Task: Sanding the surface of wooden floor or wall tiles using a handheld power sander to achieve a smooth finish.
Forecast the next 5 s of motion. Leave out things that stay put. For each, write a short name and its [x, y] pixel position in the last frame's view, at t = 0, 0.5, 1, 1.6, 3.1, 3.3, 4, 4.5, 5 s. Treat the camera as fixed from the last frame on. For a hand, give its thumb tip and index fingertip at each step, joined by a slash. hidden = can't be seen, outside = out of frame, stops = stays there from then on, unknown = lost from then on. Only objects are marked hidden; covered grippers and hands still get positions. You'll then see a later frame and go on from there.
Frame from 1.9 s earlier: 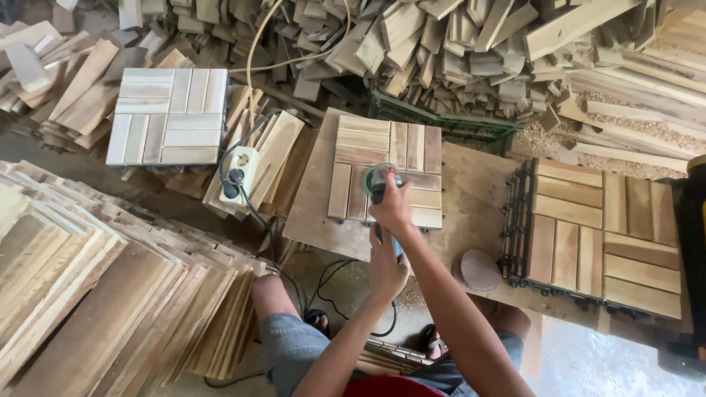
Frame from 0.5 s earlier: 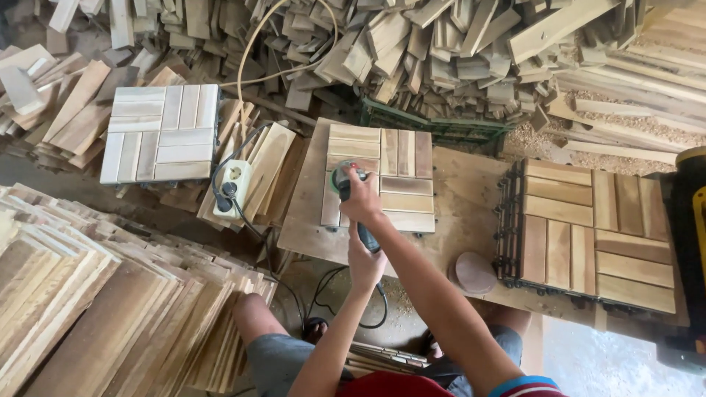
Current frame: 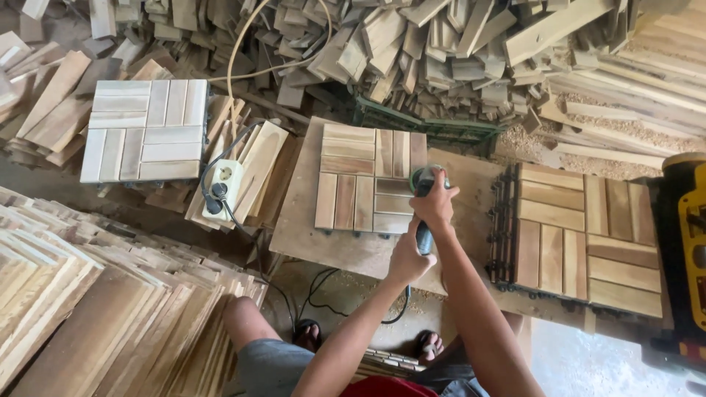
blue-grey corded power sander with green disc: [426, 207] [344, 202] [434, 205] [351, 195] [437, 187] [399, 184] [429, 176] [349, 171] [421, 169]
left hand: [432, 257]/[423, 217] [372, 243]/[345, 211] [444, 252]/[429, 213] [382, 231]/[346, 212] [355, 205]/[324, 173] stops
right hand: [415, 203]/[433, 171] [331, 204]/[331, 167] [421, 200]/[434, 168] [330, 192]/[337, 160] [427, 165]/[442, 142] [383, 165]/[392, 139] [418, 152]/[432, 130] [329, 155]/[332, 127] [409, 147]/[424, 123]

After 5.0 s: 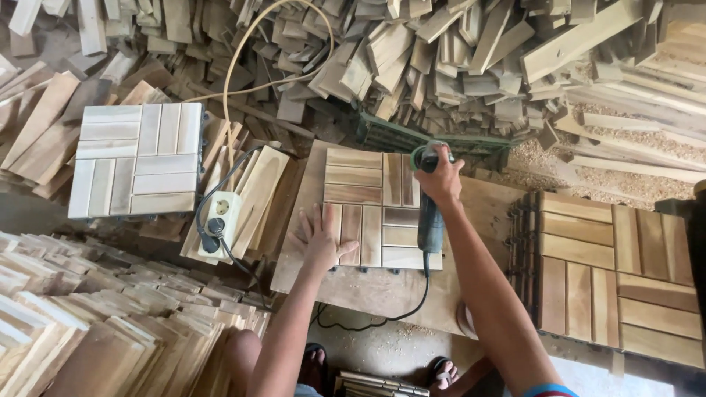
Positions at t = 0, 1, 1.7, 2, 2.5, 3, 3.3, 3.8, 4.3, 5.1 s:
blue-grey corded power sander with green disc: [431, 197] [393, 192] [438, 198] [443, 197] [437, 210] [377, 221] [354, 222] [442, 213] [377, 217] [438, 213]
right hand: [418, 174]/[433, 148] [375, 172]/[382, 142] [424, 176]/[437, 149] [430, 174]/[445, 148] [424, 188]/[438, 160] [357, 204]/[361, 172] [331, 207]/[333, 175] [428, 189]/[441, 162] [357, 200]/[361, 169] [420, 189]/[435, 162]

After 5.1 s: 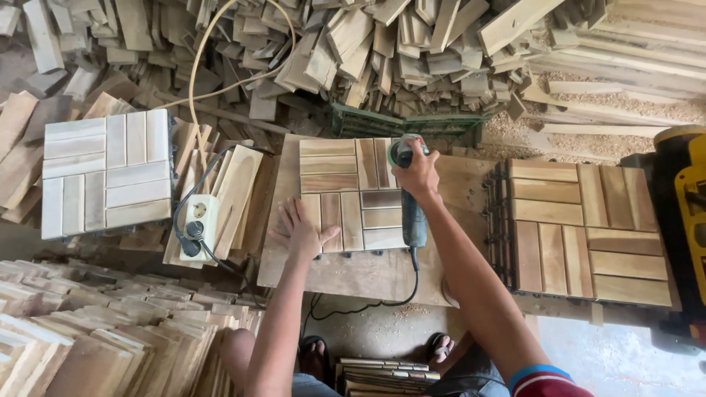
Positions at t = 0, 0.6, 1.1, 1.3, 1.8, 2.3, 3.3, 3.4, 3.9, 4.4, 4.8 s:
blue-grey corded power sander with green disc: [413, 191] [328, 212] [412, 204] [417, 206] [330, 222] [407, 215] [354, 232] [376, 227] [412, 229] [341, 241] [404, 237]
left hand: [340, 227]/[298, 199] [322, 229]/[296, 201] [340, 227]/[297, 201] [343, 226]/[297, 201] [324, 234]/[297, 213] [337, 230]/[298, 214] [334, 244]/[296, 219] [340, 242]/[297, 219] [340, 242]/[297, 220] [329, 248]/[296, 224] [335, 248]/[297, 224]
right hand: [393, 169]/[405, 141] [305, 200]/[302, 168] [395, 183]/[405, 155] [402, 184]/[415, 156] [305, 210]/[302, 177] [390, 196]/[396, 166] [332, 215]/[331, 185] [355, 210]/[358, 180] [395, 207]/[409, 177] [316, 227]/[315, 192] [386, 217]/[395, 186]

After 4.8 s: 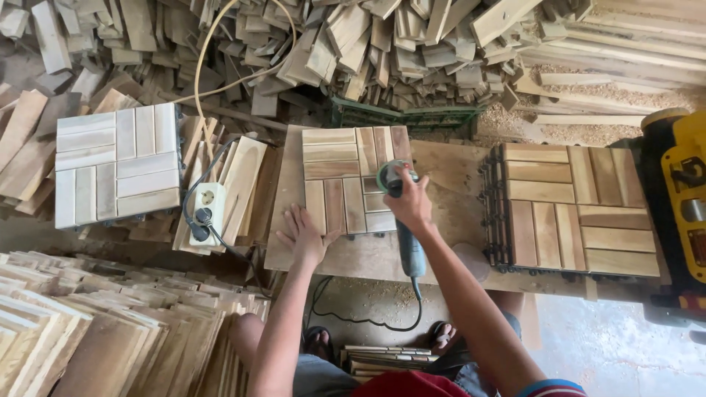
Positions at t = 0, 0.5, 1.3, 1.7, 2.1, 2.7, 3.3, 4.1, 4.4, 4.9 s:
blue-grey corded power sander with green disc: [406, 218] [370, 226] [423, 229] [365, 237] [359, 243] [405, 240] [382, 253] [350, 267] [373, 275] [437, 265]
left hand: [339, 232]/[302, 209] [341, 231]/[303, 212] [331, 237]/[304, 223] [331, 243]/[305, 229] [331, 251]/[305, 233] [339, 252]/[305, 234] [335, 258]/[305, 236] [314, 255]/[303, 241] [304, 247]/[295, 234] [323, 231]/[310, 213]
right hand: [388, 199]/[396, 169] [350, 209]/[353, 179] [408, 206]/[420, 178] [343, 221]/[345, 190] [336, 228]/[335, 198] [389, 220]/[401, 190] [361, 235]/[364, 203] [324, 254]/[322, 221] [350, 261]/[349, 229] [420, 242]/[435, 212]

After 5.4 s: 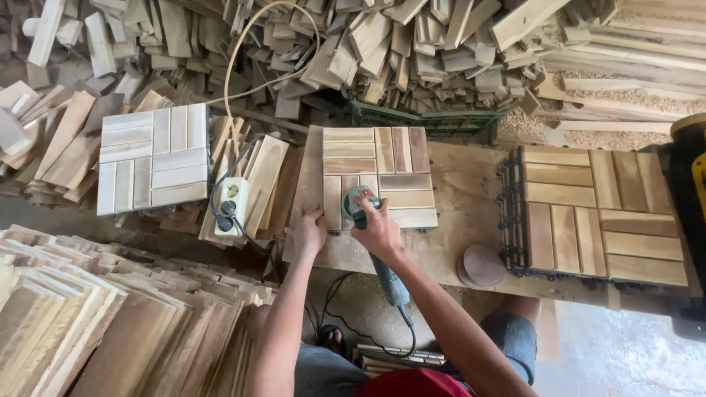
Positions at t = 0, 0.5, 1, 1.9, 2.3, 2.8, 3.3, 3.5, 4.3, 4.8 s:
blue-grey corded power sander with green disc: [378, 245] [444, 233] [354, 203] [352, 188] [377, 178] [398, 170] [382, 165] [420, 161] [366, 157] [429, 156]
left hand: [324, 217]/[326, 209] [338, 201]/[320, 193] [331, 207]/[321, 193] [344, 203]/[322, 193] stops
right hand: [355, 232]/[355, 200] [428, 210]/[444, 183] [331, 192]/[331, 162] [331, 176]/[332, 145] [353, 161]/[363, 133] [381, 149]/[392, 125] [365, 150]/[370, 123] [404, 143]/[417, 116] [346, 143]/[349, 115] [415, 135]/[427, 111]

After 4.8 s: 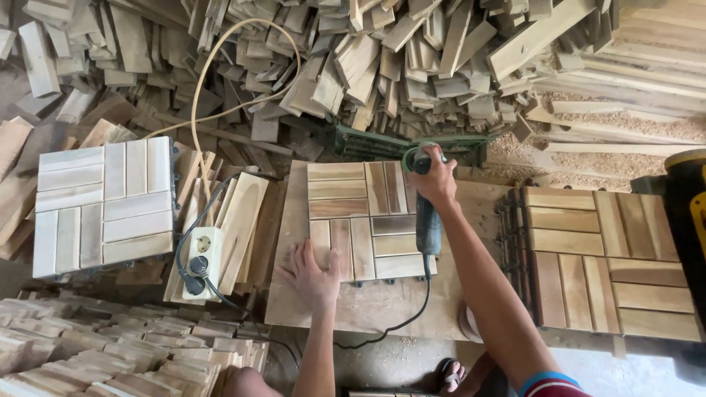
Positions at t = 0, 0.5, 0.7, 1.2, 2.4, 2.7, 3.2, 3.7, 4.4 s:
blue-grey corded power sander with green disc: [427, 198] [448, 259] [450, 268] [439, 198] [394, 250] [426, 244] [386, 240] [388, 234] [352, 223]
right hand: [411, 177]/[423, 149] [430, 234]/[446, 204] [431, 243]/[446, 213] [422, 177]/[434, 148] [367, 235]/[370, 201] [404, 225]/[414, 193] [361, 225]/[366, 190] [366, 218]/[368, 185] [326, 209]/[326, 177]

